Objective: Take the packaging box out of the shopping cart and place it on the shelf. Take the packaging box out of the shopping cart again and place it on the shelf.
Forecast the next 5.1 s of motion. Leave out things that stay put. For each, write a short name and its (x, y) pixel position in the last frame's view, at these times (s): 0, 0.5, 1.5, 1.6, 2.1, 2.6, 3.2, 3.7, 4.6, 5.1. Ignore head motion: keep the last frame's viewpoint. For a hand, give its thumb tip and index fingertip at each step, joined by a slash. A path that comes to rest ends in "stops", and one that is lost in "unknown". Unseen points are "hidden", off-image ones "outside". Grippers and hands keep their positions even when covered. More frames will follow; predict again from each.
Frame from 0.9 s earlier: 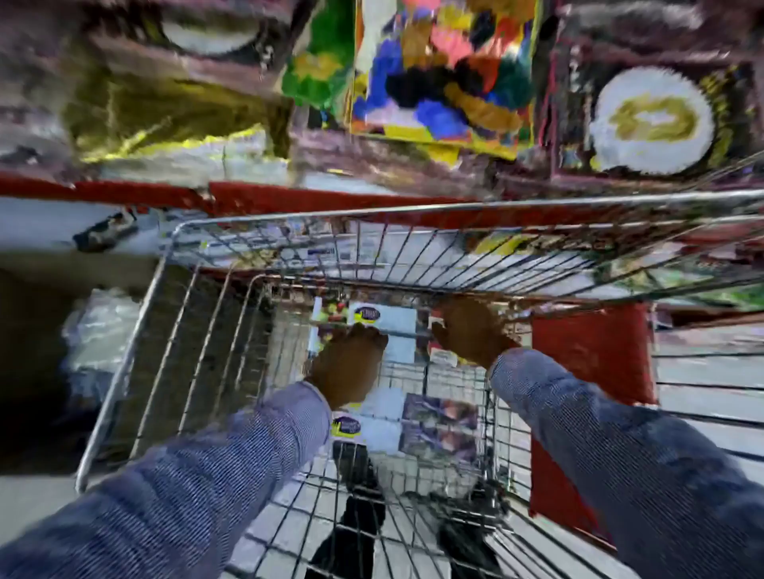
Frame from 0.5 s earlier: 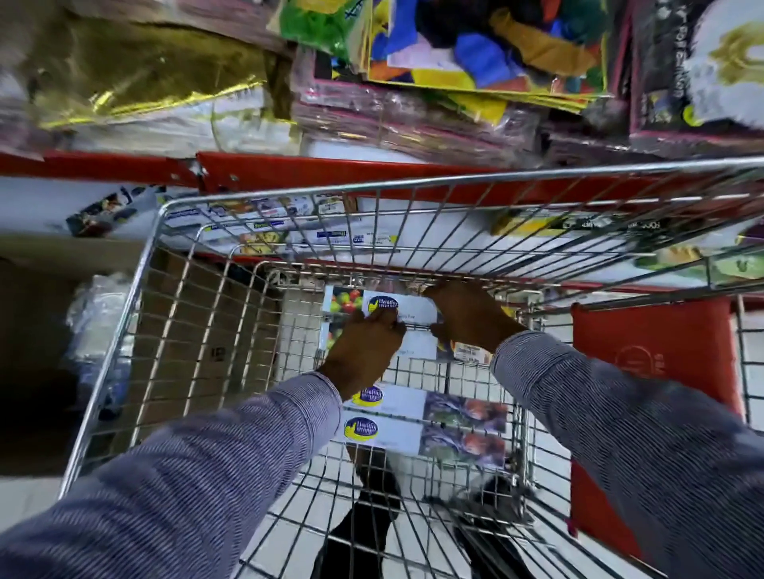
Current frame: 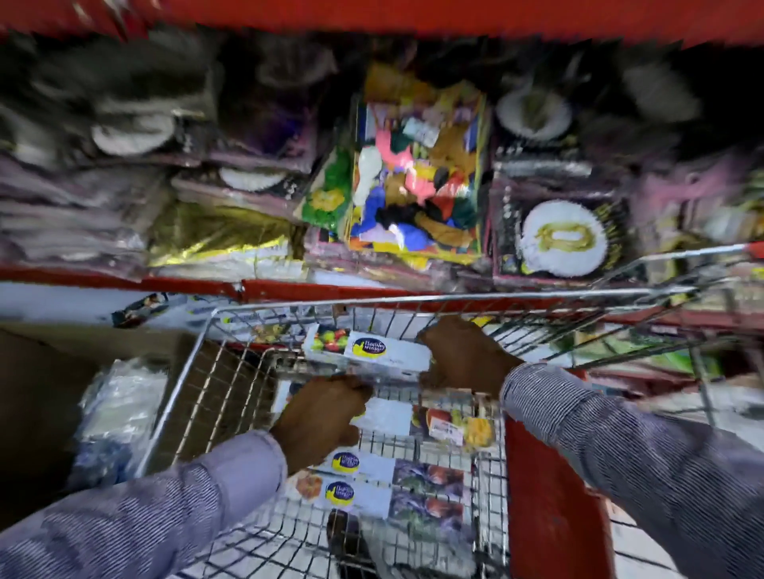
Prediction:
light blue cling film box with fruit pictures: (400, 356) outside outside outside outside outside outside stops
light blue cling film box with fruit pictures: (384, 418) (517, 230) outside outside outside outside outside outside hidden hidden
left hand: (355, 424)/(368, 388) (419, 274)/(448, 151) outside outside outside outside outside outside (364, 460)/(366, 450) (344, 482)/(345, 471)
right hand: (413, 378)/(420, 347) (596, 45)/outside outside outside outside outside outside outside (442, 405)/(434, 380) (396, 472)/(395, 440)

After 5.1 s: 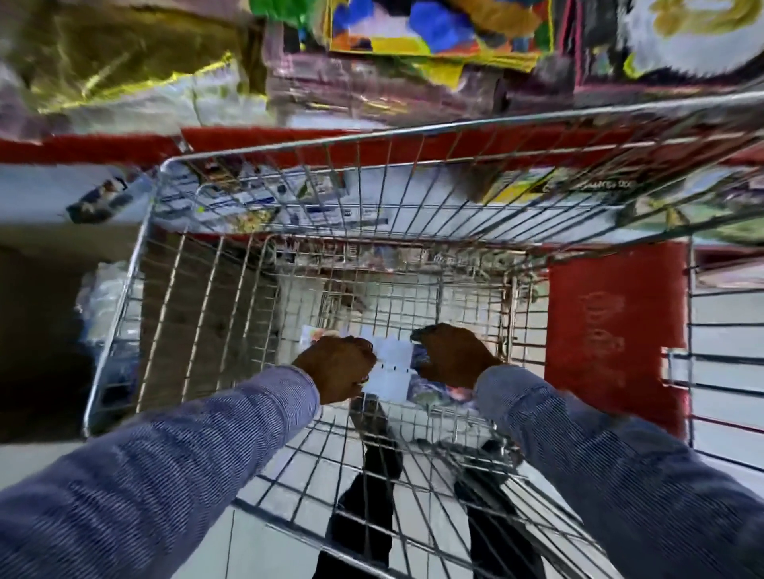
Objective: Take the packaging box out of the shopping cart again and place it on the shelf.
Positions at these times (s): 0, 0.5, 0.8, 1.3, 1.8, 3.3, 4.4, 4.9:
light blue cling film box with pastry picture: (389, 355) (402, 336) (414, 303) hidden hidden hidden hidden hidden
light blue cling film box with pastry picture: (384, 384) (389, 385) (398, 373) (533, 138) hidden hidden hidden hidden
left hand: (359, 378)/(360, 366) (358, 374)/(365, 358) (377, 378)/(379, 352) (373, 251)/(353, 79) unknown
right hand: (416, 365)/(414, 332) (424, 359)/(424, 329) (440, 330)/(445, 291) unknown

